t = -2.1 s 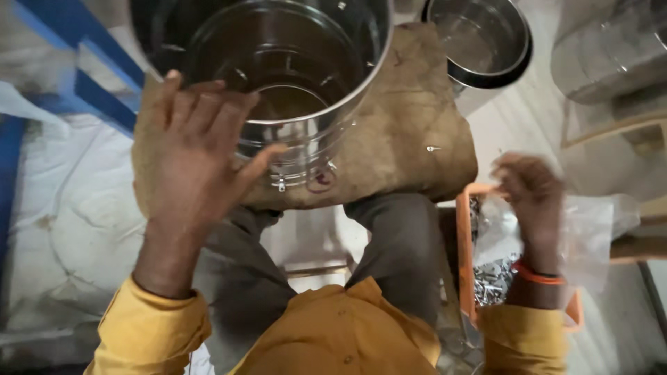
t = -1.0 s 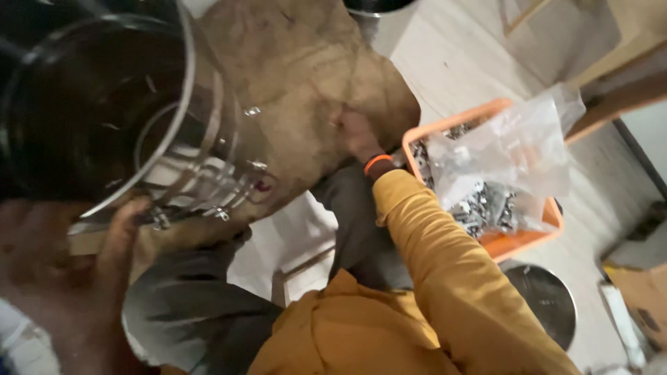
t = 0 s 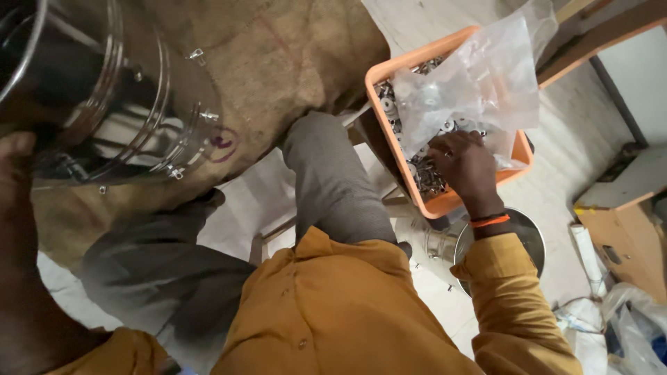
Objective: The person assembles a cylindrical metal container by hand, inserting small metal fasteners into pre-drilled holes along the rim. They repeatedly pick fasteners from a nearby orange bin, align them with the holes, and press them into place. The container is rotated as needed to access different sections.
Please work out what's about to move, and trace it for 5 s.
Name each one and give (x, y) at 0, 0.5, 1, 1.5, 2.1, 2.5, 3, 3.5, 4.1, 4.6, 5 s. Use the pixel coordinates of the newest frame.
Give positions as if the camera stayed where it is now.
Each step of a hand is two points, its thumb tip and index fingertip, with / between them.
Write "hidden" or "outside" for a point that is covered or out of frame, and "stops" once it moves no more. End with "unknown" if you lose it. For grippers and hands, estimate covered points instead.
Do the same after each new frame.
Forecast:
clear plastic bag: (469, 96) (469, 96) (469, 96) (469, 96) (451, 103) (494, 127) (489, 147) (535, 149) stops
flat metal washer: hidden (467, 135) (393, 177) (310, 223) hidden hidden hidden (260, 230) (256, 227) stops
left hand: (49, 178)/(33, 166) (103, 186)/(91, 171) (332, 219)/(326, 191) (312, 228)/(299, 227) (257, 231)/(260, 229) (260, 229)/(266, 232) (262, 228)/(270, 229) (258, 229)/(264, 222) (260, 225)/(263, 218) (254, 225)/(259, 225) (254, 222)/(256, 224)
right hand: (428, 153)/(436, 144) (467, 135)/(462, 132) (416, 173)/(408, 178) (314, 217)/(314, 224) (422, 132)/(443, 122) (512, 144)/(534, 149) (521, 168)/(543, 128) (417, 102)/(415, 101) (419, 109)/(418, 107) (427, 102)/(423, 99) (415, 101)/(413, 101)

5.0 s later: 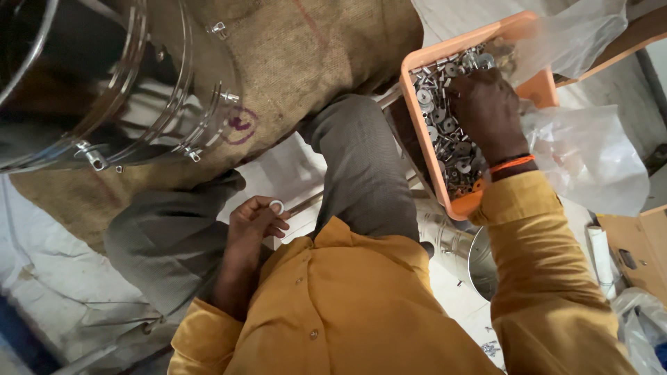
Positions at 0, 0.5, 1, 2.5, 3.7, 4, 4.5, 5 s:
flat metal washer: (276, 206) (276, 209) (269, 183) (254, 186) (273, 178) (275, 177) (270, 170) (274, 185)
short steel pin fastener: hidden hidden hidden (277, 179) (292, 175) (294, 168) (283, 172) (279, 189)
left hand: (277, 204)/(279, 207) (275, 207)/(278, 210) (259, 183)/(269, 183) (253, 189)/(258, 197) (271, 183)/(273, 188) (270, 181)/(271, 188) (266, 179)/(270, 176) (269, 182)/(263, 181)
right hand: (457, 95)/(455, 95) (461, 82)/(465, 81) (291, 209)/(289, 196) (291, 177)/(289, 173) (307, 169)/(305, 168) (312, 161)/(310, 164) (295, 181)/(298, 172) (282, 197)/(282, 184)

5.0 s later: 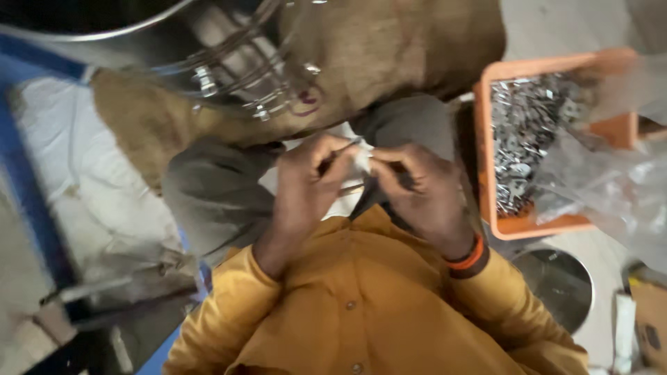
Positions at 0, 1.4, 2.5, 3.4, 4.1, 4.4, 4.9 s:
flat metal washer: (360, 152) (385, 168) hidden hidden hidden (334, 159) (337, 163)
short steel pin fastener: (369, 156) (432, 155) (426, 150) (428, 155) (397, 164) (419, 152) (364, 159)
left hand: (356, 148)/(351, 146) (397, 146)/(400, 149) (414, 148)/(413, 146) (416, 147)/(414, 136) (391, 156)/(391, 151) (340, 150)/(363, 120) (344, 154)/(361, 109)
right hand: (369, 165)/(374, 152) (448, 160)/(448, 150) (439, 162)/(444, 154) (434, 170)/(443, 160) (406, 172)/(405, 157) (427, 164)/(417, 153) (374, 166)/(375, 156)

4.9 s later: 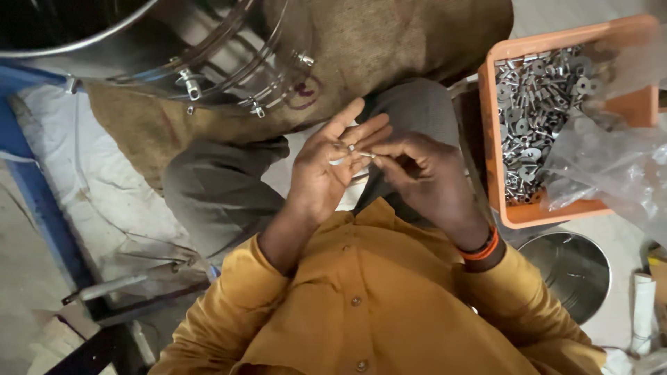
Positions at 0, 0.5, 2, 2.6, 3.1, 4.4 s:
short steel pin fastener: (366, 154) (362, 149) hidden hidden (387, 136) (361, 155)
left hand: (345, 150)/(361, 102) (355, 151)/(369, 104) (340, 146)/(350, 103) (355, 167)/(359, 171) (348, 166)/(353, 166) (348, 161)/(354, 151)
right hand: (377, 161)/(378, 150) (371, 167)/(375, 156) (349, 160)/(348, 142) (362, 174)/(363, 165) (370, 159)/(366, 135) (376, 163)/(372, 147)

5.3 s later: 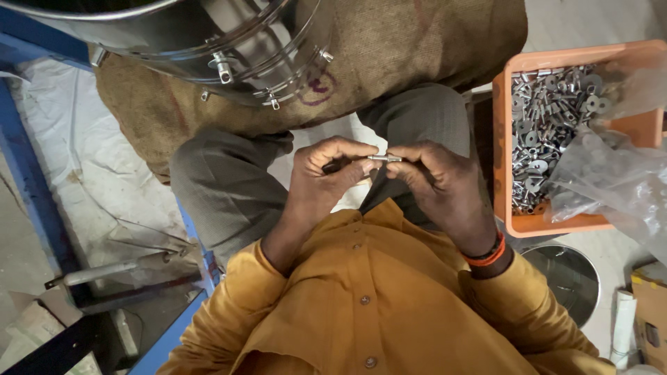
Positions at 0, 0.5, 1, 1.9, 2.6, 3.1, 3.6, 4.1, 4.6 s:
short steel pin fastener: (384, 158) (379, 163) (384, 175) (381, 166) (384, 167) (378, 175) (394, 185) (387, 175) (493, 139)
left hand: (369, 162)/(374, 151) (368, 168)/(373, 161) (377, 175)/(383, 162) (373, 158)/(373, 161) (369, 163)/(381, 158) (367, 165)/(368, 166) (390, 187)/(400, 174) (371, 163)/(374, 161) (346, 156)/(352, 156)
right hand: (394, 168)/(392, 154) (388, 177)/(389, 179) (400, 174)/(403, 199) (382, 176)/(398, 180) (399, 177)/(390, 198) (390, 180)/(384, 202) (410, 184)/(400, 211) (405, 190)/(393, 187) (497, 156)/(495, 147)

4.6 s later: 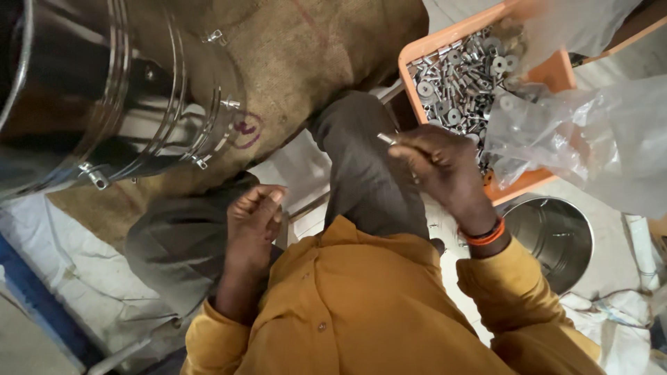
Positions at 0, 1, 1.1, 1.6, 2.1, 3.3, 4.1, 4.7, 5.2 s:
flat metal washer: hidden hidden hidden (276, 178) hidden (274, 205) (266, 189) (268, 188) hidden
short steel pin fastener: hidden hidden hidden hidden hidden hidden (420, 101) (277, 182) hidden
left hand: (276, 196)/(281, 194) (277, 199)/(282, 204) (262, 193)/(268, 197) (262, 164)/(268, 164) (273, 191)/(280, 181) (261, 187)/(271, 186) (248, 174)/(259, 173) (251, 170)/(264, 173) (321, 172)/(316, 166)
right hand: (395, 153)/(393, 144) outside (335, 4)/outside (313, 186)/(302, 178) (454, 83)/(450, 77) (429, 88)/(434, 77) (430, 103)/(425, 101) (283, 188)/(283, 176) (311, 173)/(299, 166)

